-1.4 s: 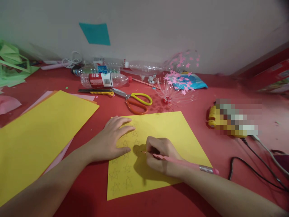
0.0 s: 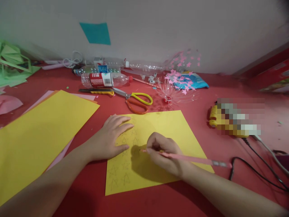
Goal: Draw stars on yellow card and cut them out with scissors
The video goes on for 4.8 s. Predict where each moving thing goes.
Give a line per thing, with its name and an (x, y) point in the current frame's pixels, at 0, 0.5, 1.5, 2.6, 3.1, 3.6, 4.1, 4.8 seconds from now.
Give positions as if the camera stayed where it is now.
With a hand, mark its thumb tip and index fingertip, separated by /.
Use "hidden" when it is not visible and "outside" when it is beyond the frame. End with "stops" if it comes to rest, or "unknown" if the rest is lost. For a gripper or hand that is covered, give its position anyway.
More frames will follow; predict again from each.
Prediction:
pink pencil: (186, 158) (174, 168) (176, 169) (174, 170) (172, 175) (181, 171) (181, 181) (180, 185)
left hand: (132, 147)/(134, 128) (132, 155)/(137, 134) stops
right hand: (147, 150)/(151, 152) (146, 170)/(147, 171) (147, 162)/(147, 164) (145, 169)/(146, 171) (142, 168)/(142, 172) (149, 164)/(150, 165) (148, 171)/(148, 171) (143, 174)/(146, 176)

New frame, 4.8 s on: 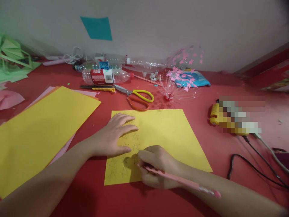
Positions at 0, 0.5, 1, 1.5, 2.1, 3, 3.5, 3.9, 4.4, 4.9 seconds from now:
pink pencil: (180, 179) (181, 151) (176, 171) (176, 172) (181, 173) (184, 173) (178, 180) (181, 182) (187, 180) (187, 193)
left hand: (131, 150)/(138, 131) (132, 149)/(139, 132) (132, 163)/(140, 139) stops
right hand: (144, 168)/(147, 170) (146, 159)/(147, 155) (146, 174)/(149, 176) (148, 171)/(149, 176) (150, 169)/(152, 172) (151, 176)/(155, 178) (146, 175)/(145, 179) (148, 173)/(148, 178) (152, 169)/(154, 173) (151, 178)/(151, 183)

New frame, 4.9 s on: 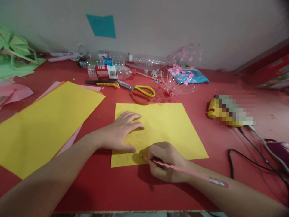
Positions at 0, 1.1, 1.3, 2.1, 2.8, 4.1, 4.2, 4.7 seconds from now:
pink pencil: (186, 172) (179, 162) (180, 164) (226, 168) (170, 188) (152, 48) (143, 46) (160, 60)
yellow card with drawn stars: (154, 133) (154, 133) (154, 133) (154, 133) (155, 132) (143, 135) stops
left hand: (135, 151)/(143, 130) (134, 150)/(143, 130) (135, 150)/(142, 130) (112, 100)/(116, 98) (121, 113)/(122, 110) (123, 116)/(122, 117) (123, 117)/(122, 117) (117, 124)/(126, 116)
right hand: (154, 162)/(154, 165) (149, 162)/(153, 165) (149, 163)/(154, 165) (158, 129)/(152, 125) (155, 130)/(147, 126) (143, 86)/(146, 79) (144, 79)/(146, 72) (134, 89)/(135, 83)

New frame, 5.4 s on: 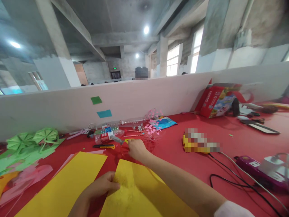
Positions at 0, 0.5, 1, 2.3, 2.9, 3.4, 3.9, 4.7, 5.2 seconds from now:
scissors with red and yellow handles: (126, 142) (143, 149) (152, 152) (147, 162) (149, 169) (150, 168) (151, 165) (150, 169) (149, 169)
yellow card with drawn stars: (142, 193) (132, 190) hidden hidden (93, 138) (108, 148) (109, 142) (110, 132) (110, 134)
left hand: (124, 190)/(125, 188) (111, 166)/(112, 162) unknown
right hand: (127, 149)/(127, 144) (146, 157)/(144, 151) (145, 156)/(150, 156) (138, 168)/(147, 167) (139, 173)/(148, 181) (139, 170)/(149, 181) (140, 168)/(150, 177) (138, 174)/(149, 179) (136, 171)/(148, 179)

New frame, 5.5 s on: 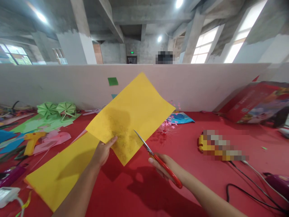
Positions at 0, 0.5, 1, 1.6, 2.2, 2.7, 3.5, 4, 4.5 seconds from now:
scissors with red and yellow handles: (156, 158) (155, 158) (155, 158) (151, 153) (150, 166) (148, 179) (150, 175) (146, 169) (143, 164)
yellow card with drawn stars: (131, 118) (133, 122) (130, 124) (129, 126) (127, 142) (127, 161) (132, 167) (130, 171) (129, 172)
left hand: (117, 136)/(115, 131) (118, 138)/(116, 135) (119, 138)/(118, 135) (118, 137)/(117, 132) (114, 155)/(114, 149) (114, 172)/(113, 160) (121, 176)/(123, 169) (123, 176)/(126, 169) (123, 178)/(126, 169)
right hand: (147, 160)/(157, 168) (146, 160)/(157, 168) (144, 160)/(156, 168) (141, 154)/(152, 162) (141, 168)/(153, 182) (138, 173)/(150, 197) (139, 171)/(156, 200) (136, 164)/(150, 188) (134, 160)/(145, 182)

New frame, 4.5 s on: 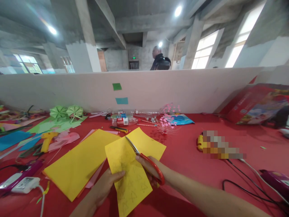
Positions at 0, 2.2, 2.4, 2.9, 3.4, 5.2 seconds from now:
scissors with red and yellow handles: (144, 159) (175, 146) (174, 147) (170, 149) (166, 148) (186, 146)
yellow card with drawn stars: (132, 166) (156, 155) (156, 159) (150, 157) (146, 152) (145, 152)
left hand: (127, 170)/(130, 164) (107, 154)/(108, 151) (108, 156)/(108, 149) (149, 151)/(151, 150) (146, 149)/(146, 146) (153, 159)/(152, 160)
right hand: (136, 156)/(146, 174) (166, 150)/(167, 152) (165, 151)/(165, 153) (162, 154)/(164, 158) (158, 154)/(163, 159) (171, 142)/(174, 149)

